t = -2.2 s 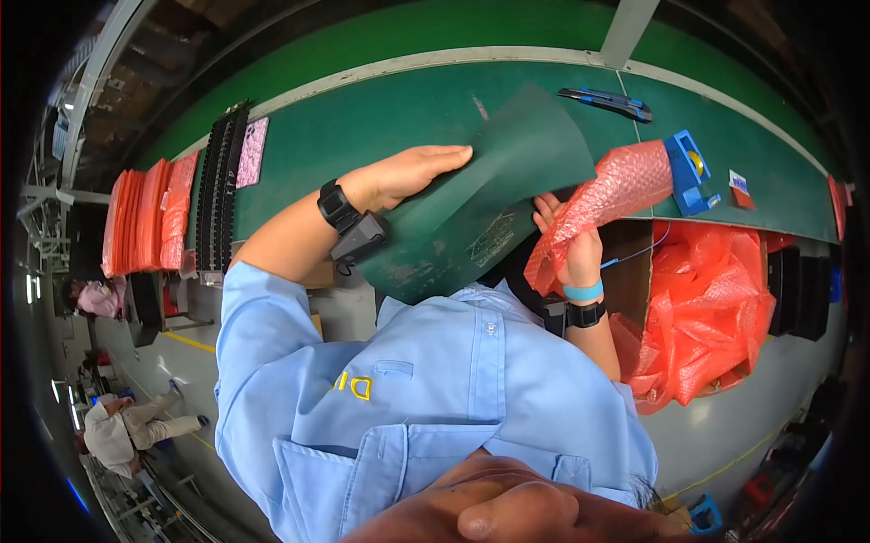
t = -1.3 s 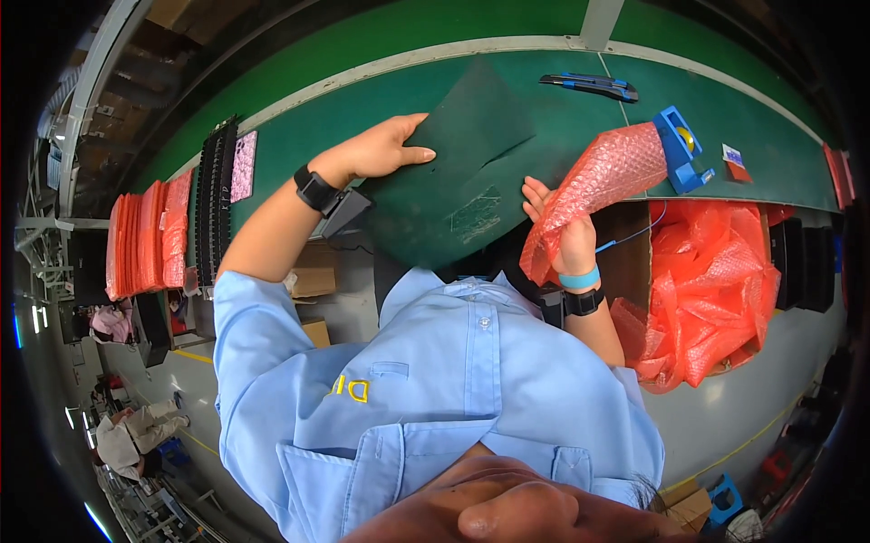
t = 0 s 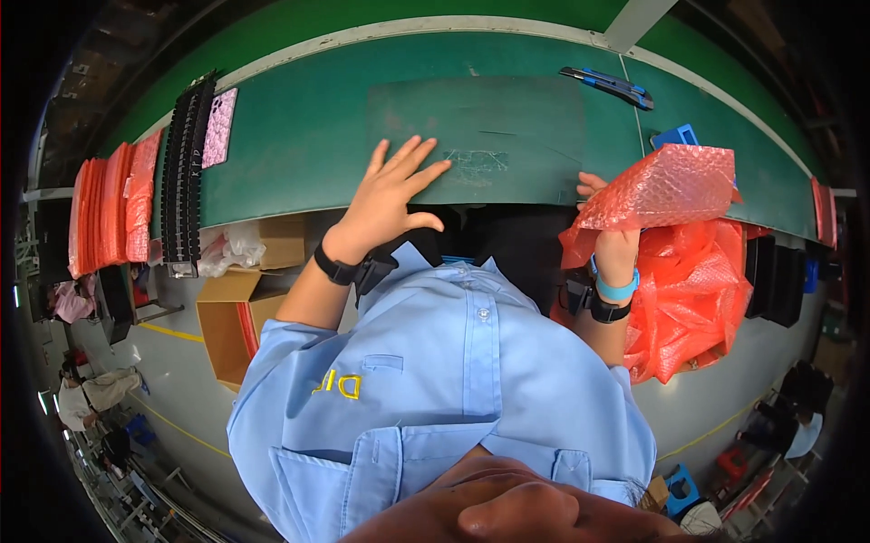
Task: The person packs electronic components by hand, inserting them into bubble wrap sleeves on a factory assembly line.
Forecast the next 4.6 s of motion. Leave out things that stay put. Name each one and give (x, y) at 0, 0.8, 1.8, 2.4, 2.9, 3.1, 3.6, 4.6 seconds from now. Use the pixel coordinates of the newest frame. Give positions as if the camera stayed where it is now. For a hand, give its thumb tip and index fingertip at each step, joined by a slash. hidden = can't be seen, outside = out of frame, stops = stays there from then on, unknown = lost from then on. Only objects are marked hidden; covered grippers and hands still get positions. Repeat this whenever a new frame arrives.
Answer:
long red bubble wrap strip: (652, 193) (444, 134) (385, 201) (351, 194) (308, 191) (337, 153) (327, 223) (290, 235)
left hand: (434, 217)/(447, 161) (424, 232)/(398, 158) (113, 187)/(122, 164) (153, 175)/(166, 138) (173, 195)/(178, 171) (202, 183)/(204, 151) (186, 213)/(192, 186) (167, 283)/(183, 259)
right hand: (604, 199)/(591, 187) (425, 193)/(423, 184) (526, 337)/(529, 337) (510, 363)/(514, 360) (546, 328)/(555, 312) (516, 237)/(523, 214) (555, 357)/(566, 351) (566, 147)/(574, 131)

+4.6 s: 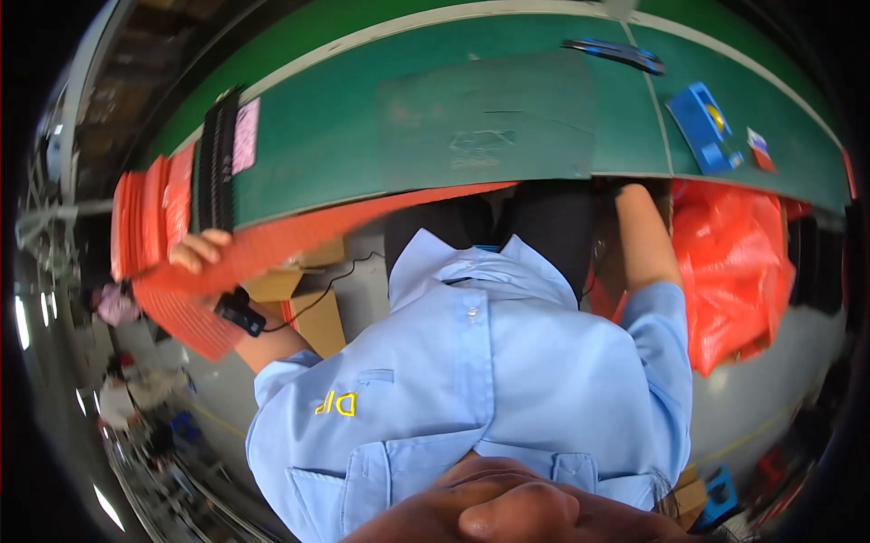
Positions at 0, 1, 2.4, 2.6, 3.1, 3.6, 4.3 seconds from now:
long red bubble wrap strip: (292, 238) (424, 136) (455, 118) (455, 111) (459, 103) (468, 44) (465, 70)
left hand: (181, 287)/(193, 267) (370, 35)/(386, 39) (433, 57)/(446, 65) (435, 64)/(447, 74) (431, 57)/(438, 58) (191, 462)/(201, 430) (268, 483)/(295, 470)
right hand: (591, 125)/(599, 107) (485, 235)/(491, 231) (465, 37)/(469, 42) (467, 30)/(470, 36) (471, 42)/(472, 48) (482, 32)/(482, 37) (474, 33)/(476, 41)

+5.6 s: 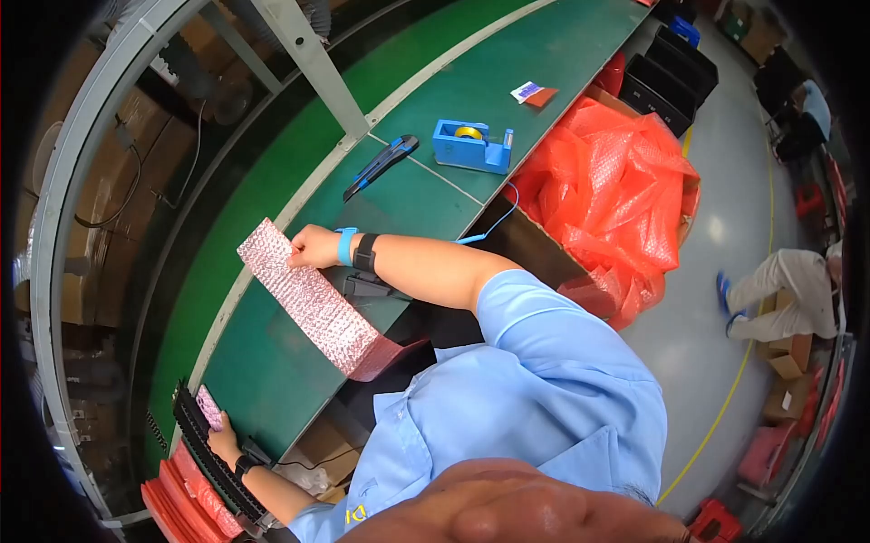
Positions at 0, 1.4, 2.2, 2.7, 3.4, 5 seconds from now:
long red bubble wrap strip: (318, 301) (326, 294) (328, 290) (328, 291) (324, 296) (337, 299)
phone in pink case: (209, 407) (194, 439) (204, 395) (207, 394) (216, 413) (216, 413)
left hand: (222, 410)/(213, 429) (189, 456)/(194, 414) (218, 395)/(214, 410) (219, 380)/(200, 390) (290, 282)/(297, 290) (308, 287)/(311, 291)
right hand: (289, 265)/(297, 264) (297, 252)/(303, 257) (300, 251)/(304, 254) (300, 252)/(307, 255) (297, 259)/(302, 262) (293, 237)/(292, 236)

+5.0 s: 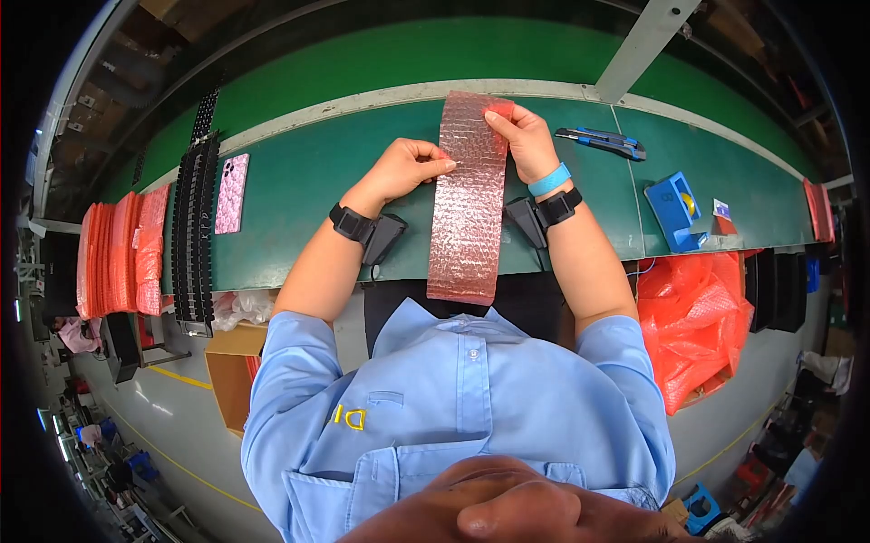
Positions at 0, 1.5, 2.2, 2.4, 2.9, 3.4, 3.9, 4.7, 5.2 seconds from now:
long red bubble wrap strip: (470, 200) (476, 208) (476, 203) (475, 207) (472, 190) (466, 299) (439, 157) (450, 338) (455, 326)
black keyboard circuit board: (205, 114) (205, 114) (243, 78) (249, 69) (409, 136) (462, 332) (408, 444) (353, 540) (353, 512)
left hand: (455, 165)/(450, 169) (450, 147)/(444, 151) (259, 104)/(226, 107) (261, 86)/(235, 94) (380, 202)/(378, 183) (454, 204)/(403, 155) (411, 137)/(440, 139) (436, 176)/(457, 165) (426, 174)/(446, 161)
right hand: (487, 113)/(484, 111) (506, 122)/(501, 117) (494, 127)/(487, 123) (495, 127)/(487, 122) (499, 98)/(484, 101) (509, 121)/(498, 107) (534, 141)/(527, 126) (487, 182)/(474, 168) (498, 151)/(505, 121)

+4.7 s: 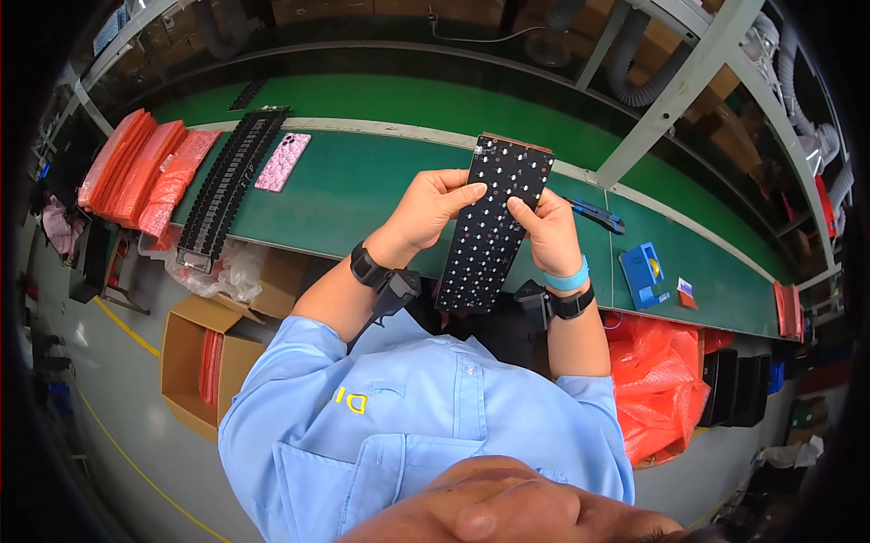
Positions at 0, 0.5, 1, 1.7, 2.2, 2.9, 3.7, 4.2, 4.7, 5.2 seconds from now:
long red bubble wrap strip: (451, 318) (459, 306) (489, 280) (485, 273) (459, 231) (470, 238) (467, 236) (463, 242) (348, 154) (436, 198)
black keyboard circuit board: (492, 224) (486, 219) (532, 166) (565, 156) (491, 154) hidden hidden hidden hidden hidden
left hand: (481, 183)/(495, 183) (474, 181)/(487, 179) (487, 279)/(502, 255) (472, 282)/(481, 281) (448, 296)/(456, 297) (445, 303)/(454, 297) (448, 301)/(452, 308) (435, 302)/(440, 306) (396, 281)/(406, 275) (418, 276)/(424, 277)
right hand: (511, 201)/(504, 190) (526, 178)/(534, 162) (594, 110)/(587, 88) (637, 91)/(628, 74) (568, 167)/(566, 154) (470, 301)/(463, 281) (464, 308)/(459, 291) (473, 343)/(479, 313) (481, 247)/(486, 234) (536, 355)/(541, 350)

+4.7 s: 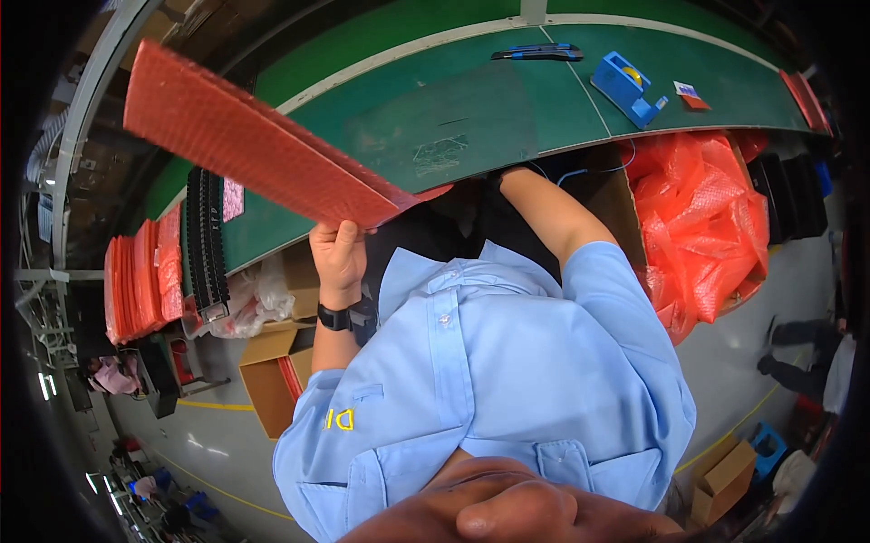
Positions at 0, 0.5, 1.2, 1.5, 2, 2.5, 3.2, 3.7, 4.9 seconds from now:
long red bubble wrap strip: (265, 143) (373, 125) (424, 148) (426, 148) (420, 141) (415, 138) (411, 134) (419, 142) (397, 144)
black keyboard circuit board: (150, 174) (150, 174) (150, 174) (150, 174) (150, 174) (150, 174) (296, 44) (322, 38) (253, 153)
left hand: (352, 221)/(361, 211) (384, 205)/(391, 203) (436, 212)/(444, 216) (442, 219)/(448, 220) (429, 203)/(439, 214) (399, 203)/(393, 226) (327, 66)/(294, 71) (334, 122)/(359, 117) (424, 211)/(407, 196)
right hand: (452, 145)/(452, 130) (565, 226)/(569, 218) (446, 212)/(432, 196) (450, 206)/(435, 191) (441, 198)/(428, 184) (439, 195)/(423, 181) (435, 204)/(423, 187) (433, 202)/(422, 176) (450, 150)/(445, 154)

